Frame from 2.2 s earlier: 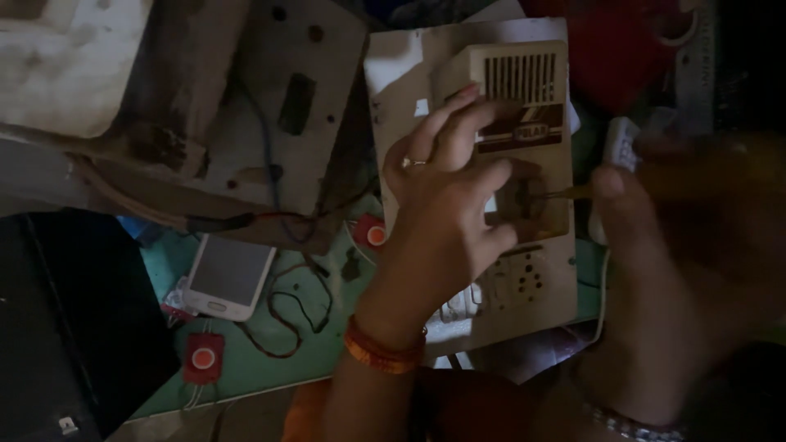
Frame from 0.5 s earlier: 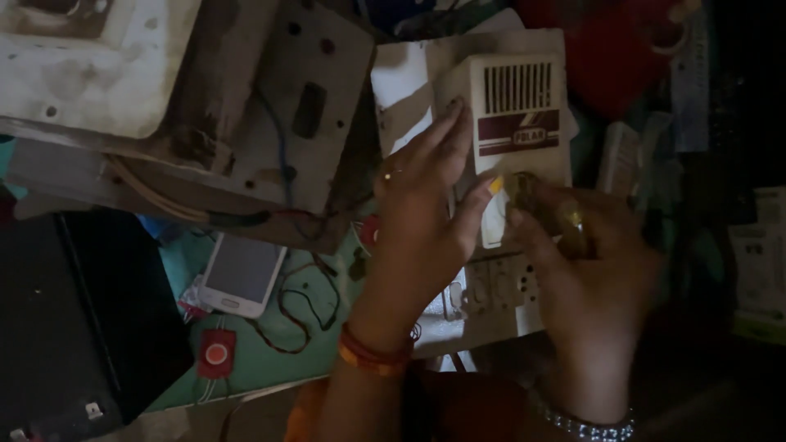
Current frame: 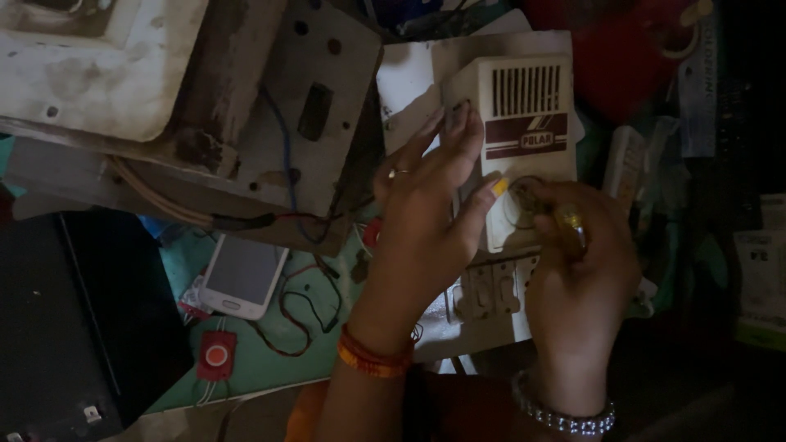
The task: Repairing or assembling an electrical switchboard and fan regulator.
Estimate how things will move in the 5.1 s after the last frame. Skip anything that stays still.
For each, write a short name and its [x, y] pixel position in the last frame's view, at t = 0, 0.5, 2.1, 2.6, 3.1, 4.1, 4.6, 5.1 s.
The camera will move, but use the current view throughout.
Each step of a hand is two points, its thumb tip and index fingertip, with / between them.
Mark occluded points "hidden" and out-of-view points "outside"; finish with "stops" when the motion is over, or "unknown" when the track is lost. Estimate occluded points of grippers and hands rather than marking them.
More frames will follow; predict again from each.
white switchboard with Polar fan regulator: [481, 199] [480, 199] [558, 252] [558, 252] [558, 252] [498, 233] [524, 206] [583, 193]
yellow tester screwdriver: [564, 222] [565, 226] hidden outside stops
left hand: [492, 186]/[475, 121] [489, 188]/[474, 121] [437, 274]/[412, 213] [437, 367]/[408, 324] [382, 322]/[357, 291] [393, 218]/[397, 252] [336, 242]/[366, 228] [408, 205]/[389, 204]
right hand: [541, 224]/[541, 191] [532, 216]/[536, 188] [739, 310]/outside [523, 342]/[555, 307] [531, 365]/[563, 324] [586, 256]/[591, 241] [617, 245]/[588, 242] [663, 236]/[643, 199]

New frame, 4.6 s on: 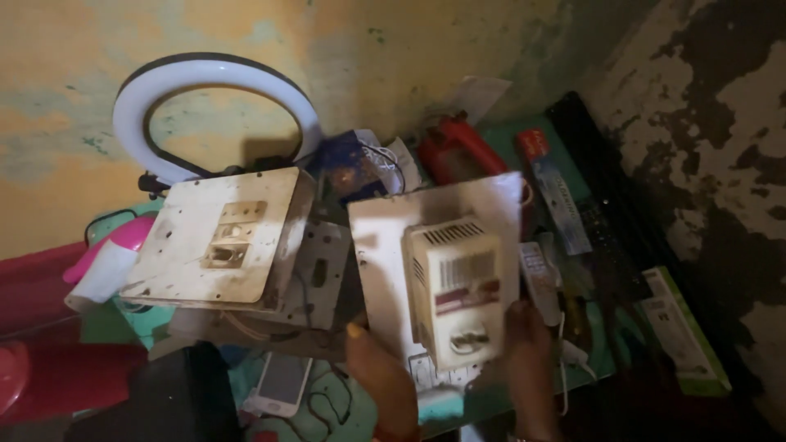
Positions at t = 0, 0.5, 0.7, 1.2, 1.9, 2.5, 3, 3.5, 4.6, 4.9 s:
white switchboard with Polar fan regulator: [440, 292] [445, 282] [438, 273] [428, 263] stops
left hand: [356, 330]/[371, 322] [381, 302]/[376, 304] [382, 296]/[382, 294] [371, 283]/[373, 275] [374, 281]/[373, 273] [376, 279]/[377, 275] [375, 281]/[375, 277] [378, 281]/[377, 273] [376, 283]/[376, 277] [378, 283]/[376, 283]
right hand: [514, 304]/[506, 307] [522, 293]/[511, 276] [517, 287]/[504, 281] [454, 341]/[511, 281] [451, 346]/[508, 278] [449, 336]/[507, 277] [450, 344]/[502, 276] [452, 339]/[504, 277] [435, 350]/[503, 283] [435, 340]/[492, 287]

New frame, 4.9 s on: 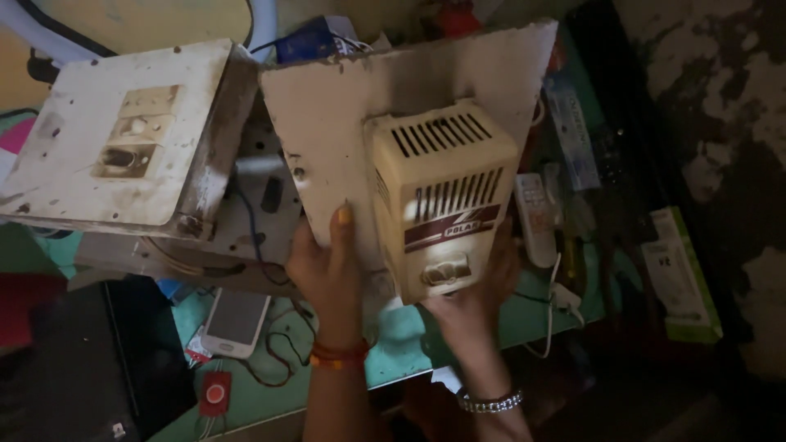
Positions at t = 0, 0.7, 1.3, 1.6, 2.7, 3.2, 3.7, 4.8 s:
white switchboard with Polar fan regulator: [410, 184] [409, 182] [410, 181] [410, 181] [404, 180] [404, 181] [406, 181] [429, 194]
right hand: [410, 283]/[482, 225] [423, 285]/[498, 215] [427, 275]/[502, 216] [422, 270]/[501, 215] [404, 284]/[491, 219] [431, 288]/[496, 212] [420, 282]/[498, 212] [509, 263]/[515, 233]

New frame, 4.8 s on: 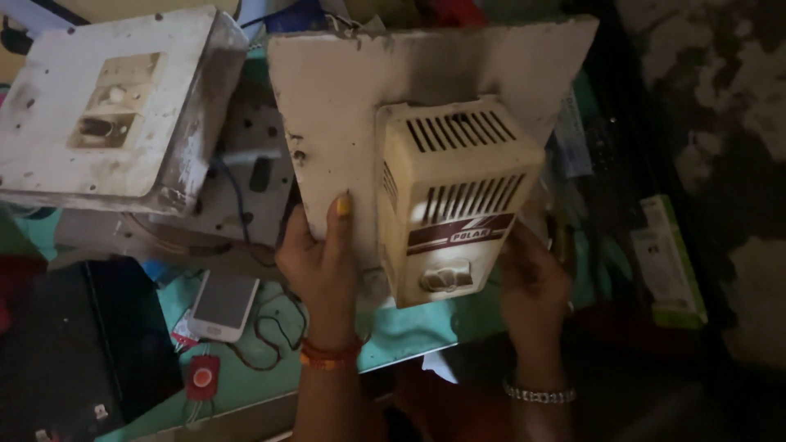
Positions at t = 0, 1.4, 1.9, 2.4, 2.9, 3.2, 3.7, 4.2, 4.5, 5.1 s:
white switchboard with Polar fan regulator: [424, 178] [411, 212] [410, 212] [409, 216] [408, 218] [409, 218] [412, 220] [408, 218] [408, 215] [415, 215]
yellow tester screwdriver: [566, 235] [566, 235] [566, 235] [566, 235] [566, 235] [566, 235] [562, 234] [559, 233] [562, 232] [579, 207]
left hand: [340, 202]/[333, 196] [345, 194]/[358, 217] [345, 190]/[358, 220] [335, 192]/[355, 229] [348, 192]/[344, 235] [366, 209]/[341, 240] [452, 267]/[400, 194] [410, 275]/[382, 197] [411, 274]/[382, 198] [410, 268]/[373, 208]
right hand: [503, 250]/[510, 220] [499, 249]/[502, 235] [495, 247]/[499, 236] [492, 246]/[494, 234] [494, 249]/[494, 233] [490, 249]/[494, 235] [563, 232]/[579, 219] [542, 229]/[552, 216] [548, 226]/[556, 215] [572, 230]/[583, 222]

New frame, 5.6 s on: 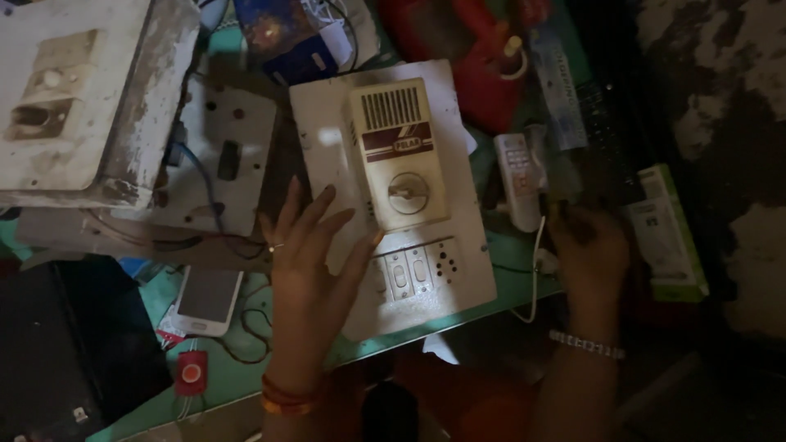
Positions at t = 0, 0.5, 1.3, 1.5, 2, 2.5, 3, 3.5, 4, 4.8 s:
white switchboard with Polar fan regulator: [392, 199] [390, 198] [385, 197] [385, 197] [398, 195] [399, 195] [397, 195] [389, 200] [390, 217] [425, 207]
yellow tester screwdriver: [561, 194] [562, 195] [647, 197] [644, 205] [617, 243] [608, 247] [538, 252] [532, 239] [515, 238] [576, 279]
left hand: [373, 241]/[351, 216] [352, 235]/[342, 217] [356, 232]/[302, 190] [407, 263]/[381, 230] [450, 297]/[449, 255] [454, 288]/[454, 227] [429, 276]/[418, 239] [320, 224]/[321, 227] [323, 217]/[325, 226] [321, 220]/[332, 217]
right hand: [555, 219]/[566, 212] [549, 215]/[564, 210] [670, 229]/[677, 220] [689, 233]/[698, 226] [669, 240]/[713, 227] [665, 244]/[689, 237] [524, 253]/[517, 252] [481, 237]/[481, 246] [485, 238]/[487, 239] [525, 290]/[538, 255]

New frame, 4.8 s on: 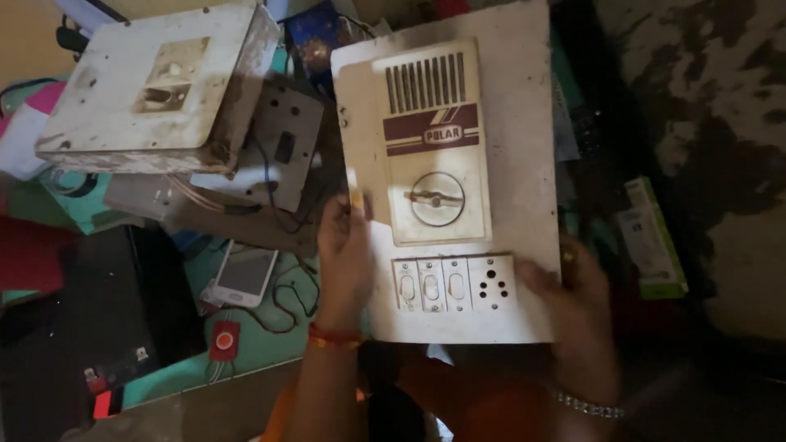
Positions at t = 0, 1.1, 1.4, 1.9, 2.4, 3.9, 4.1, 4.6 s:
white switchboard with Polar fan regulator: [448, 184] [530, 167] [543, 170] [460, 171] [431, 176] [473, 190] [475, 176] [423, 144]
yellow tester screwdriver: [567, 255] [540, 339] [487, 383] [568, 272] [494, 278] hidden hidden [474, 258]
left hand: [358, 202]/[366, 202] [570, 270]/[453, 162] [565, 240]/[529, 122] [438, 218]/[432, 156] [430, 201]/[408, 140] [622, 294]/[606, 204] [607, 254]/[575, 166] [418, 189]/[399, 81]
right hand: [525, 262]/[536, 237] [494, 310]/[527, 286] [440, 338]/[482, 294] [599, 278]/[574, 270] [471, 270]/[468, 262] [401, 266]/[397, 259] [409, 265]/[404, 256] [452, 258]/[450, 245]

